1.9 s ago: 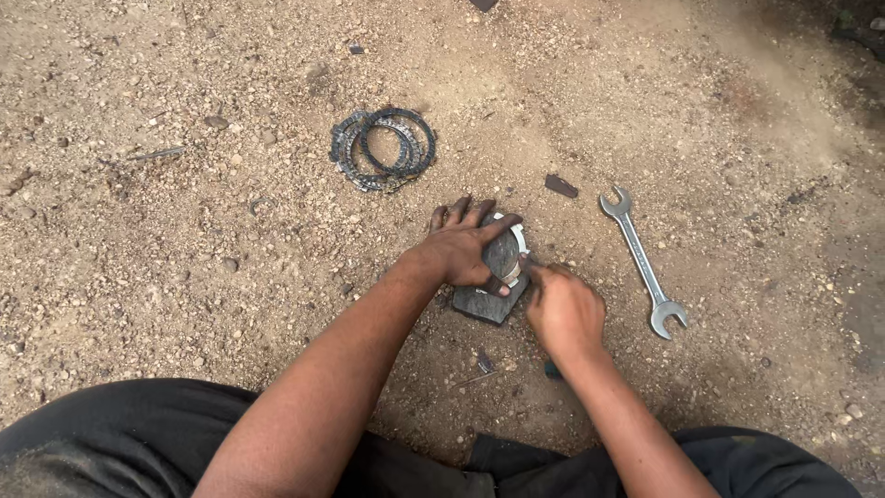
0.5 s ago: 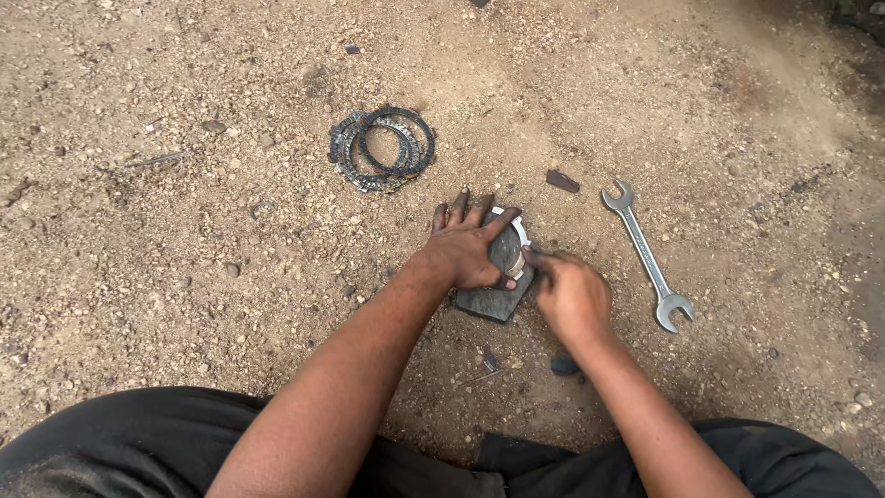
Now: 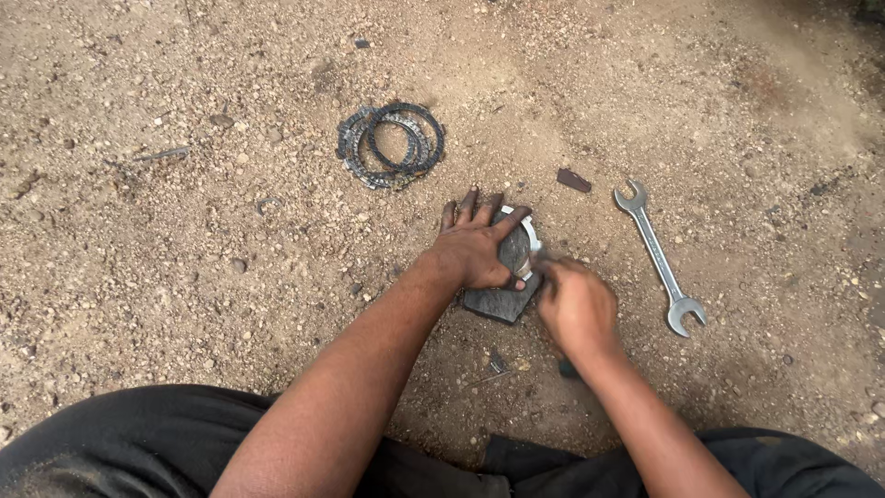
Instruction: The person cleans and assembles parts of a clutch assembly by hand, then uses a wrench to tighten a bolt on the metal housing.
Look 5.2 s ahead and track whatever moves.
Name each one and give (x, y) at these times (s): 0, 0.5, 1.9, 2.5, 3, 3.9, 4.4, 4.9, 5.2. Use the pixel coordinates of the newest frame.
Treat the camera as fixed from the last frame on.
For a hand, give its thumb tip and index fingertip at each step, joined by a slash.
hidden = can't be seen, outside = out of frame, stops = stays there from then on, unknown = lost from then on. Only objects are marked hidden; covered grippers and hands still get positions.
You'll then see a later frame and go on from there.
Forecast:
silver double open-ended wrench: (658, 257) (658, 257) (658, 257) (658, 257) (658, 257) (656, 257) (652, 269) (605, 295) (612, 273)
small brown metal chisel: (543, 266) (534, 277) (537, 271) (547, 260) (594, 238) (546, 343) stops
right hand: (554, 285)/(534, 261) (542, 294)/(524, 273) (539, 289)/(530, 264) (551, 285)/(540, 258) (590, 250)/(590, 229) (651, 273)/(672, 272) (636, 275)/(653, 270) (606, 309)/(607, 284) (591, 259)/(596, 269)

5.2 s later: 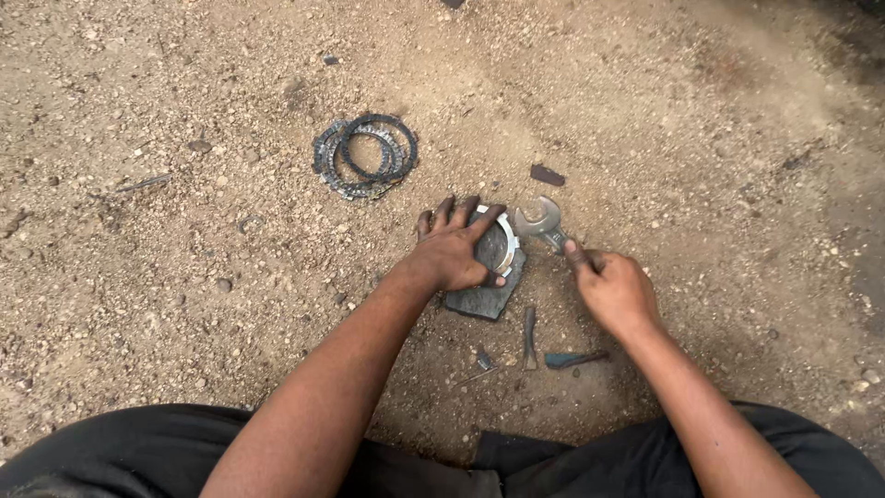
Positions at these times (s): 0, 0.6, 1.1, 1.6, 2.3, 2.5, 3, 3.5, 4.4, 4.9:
left hand: (504, 291)/(503, 204) (502, 292)/(501, 207) (500, 294)/(501, 209) (502, 292)/(500, 206) (503, 292)/(500, 207) (505, 292)/(505, 206) (508, 292)/(505, 208) (509, 287)/(498, 200) (500, 284)/(504, 217) (491, 299)/(503, 224)
right hand: (566, 252)/(574, 261) (557, 250)/(580, 287) (551, 254)/(571, 273) (557, 249)/(577, 274) (554, 256)/(579, 269) (553, 270)/(574, 275) (555, 276)/(576, 270) (553, 263)/(576, 254) (566, 269)/(567, 257) (562, 251)/(583, 254)

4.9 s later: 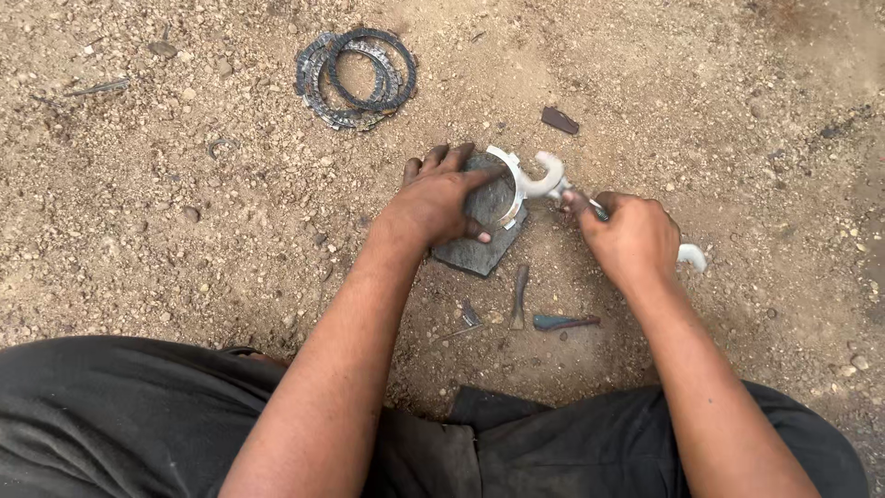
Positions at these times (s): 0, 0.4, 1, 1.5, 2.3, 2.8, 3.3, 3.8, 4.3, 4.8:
silver double open-ended wrench: (614, 217) (611, 222) (610, 226) (596, 228) (594, 227) (598, 227) (593, 228) (589, 235) (581, 238) (579, 231)
left hand: (486, 252)/(508, 169) (491, 247)/(502, 144) (475, 243)/(463, 132) (476, 240)/(458, 141) (482, 241)/(458, 141) (488, 240)/(462, 140) (486, 243)/(459, 145) (486, 238)/(456, 141) (483, 238)/(458, 141) (482, 238)/(456, 134)
right hand: (570, 205)/(592, 209) (564, 211)/(591, 229) (573, 217)/(590, 212) (556, 221)/(576, 224) (560, 213)/(576, 225) (558, 213)/(576, 217) (555, 209)/(575, 230) (544, 224)/(569, 237) (533, 224)/(555, 230) (542, 223)/(563, 227)

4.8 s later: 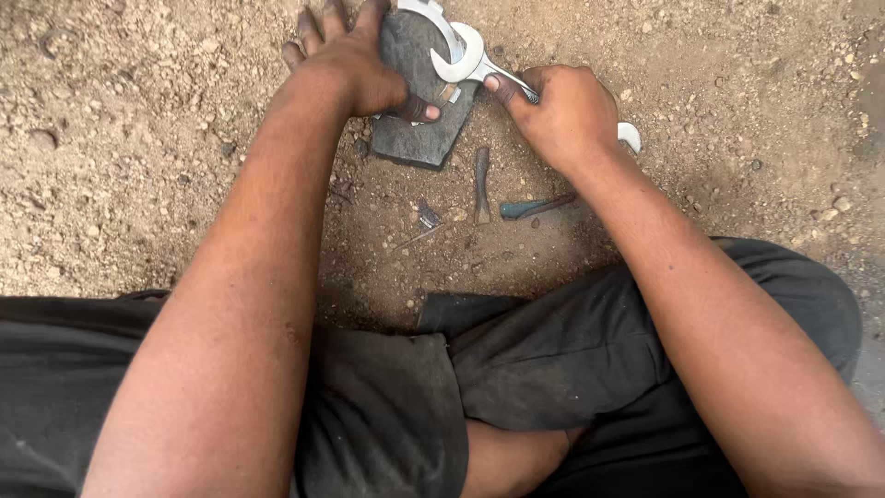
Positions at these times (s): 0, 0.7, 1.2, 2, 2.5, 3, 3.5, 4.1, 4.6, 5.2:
silver double open-ended wrench: (541, 97) (544, 94) (554, 90) (566, 74) (554, 81) (552, 69) (547, 83) (550, 86) (547, 69) (550, 87)
left hand: (427, 121)/outside (434, 115)/(391, 62) (432, 120)/(376, 44) (431, 122)/outside (426, 119)/outside (430, 120)/outside stops
right hand: (496, 92)/(523, 97) (491, 81)/(524, 87) (509, 83)/(533, 69) (509, 62)/(540, 71) (498, 79)/(535, 95) (503, 63)/(529, 80) (501, 76)/(531, 88) (495, 77)/(531, 90) (503, 52)/(520, 79) (495, 77)/(527, 86)

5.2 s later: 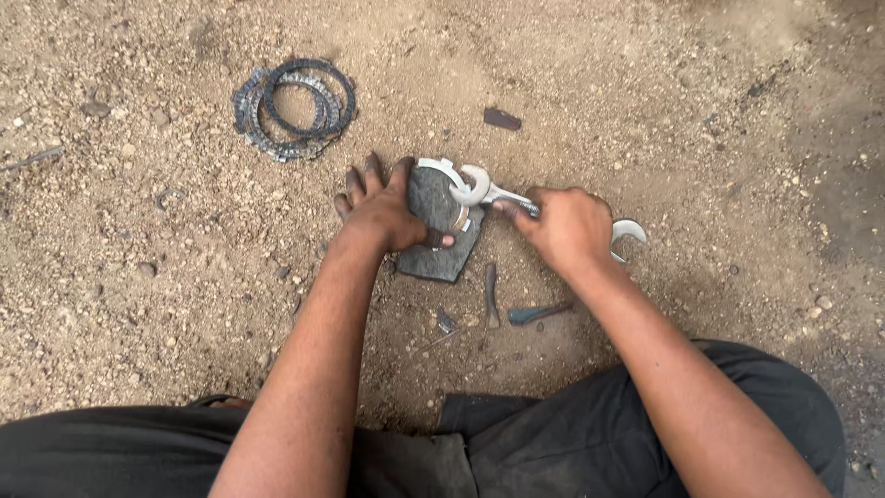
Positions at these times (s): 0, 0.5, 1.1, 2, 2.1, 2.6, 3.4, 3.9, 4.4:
silver double open-ended wrench: (548, 214) (549, 207) (547, 209) (558, 222) (558, 222) (552, 228) (553, 233) (541, 211) (542, 236)
right hand: (502, 208)/(528, 213) (511, 199)/(528, 210) (504, 204)/(531, 213) (500, 207)/(537, 224) (503, 214)/(542, 237) (500, 217)/(531, 228) (504, 214)/(533, 225) (511, 191)/(522, 217) (508, 222)/(518, 225)

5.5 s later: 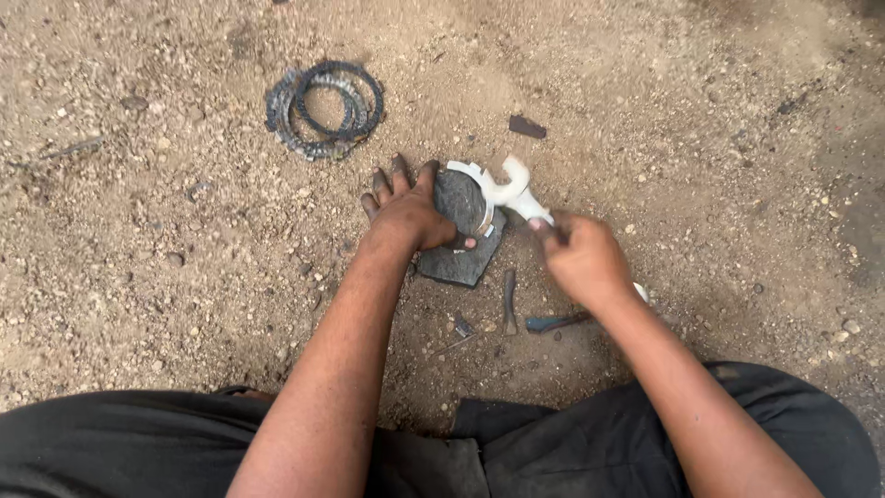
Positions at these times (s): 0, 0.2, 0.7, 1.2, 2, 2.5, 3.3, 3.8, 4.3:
silver double open-ended wrench: (567, 241) (565, 251) (570, 235) (568, 257) (567, 207) stops
small brown metal chisel: (509, 300) (509, 300) (509, 300) (509, 300) (510, 282) (514, 209) (501, 214) (497, 217) (517, 205)
left hand: (469, 244)/(431, 155) (470, 246)/(431, 155) (470, 244)/(431, 153) (472, 248)/(430, 156) (470, 246)/(428, 156) (471, 246)/(460, 141) (481, 254)/(493, 182) stops
right hand: (541, 226)/(547, 226) (535, 246)/(543, 243) (537, 223)/(547, 228) (543, 242)/(544, 235) (503, 297)/(515, 285) (526, 227)/(515, 198) (505, 226)/(502, 212) (497, 226)/(497, 216) (509, 215)/(506, 211)

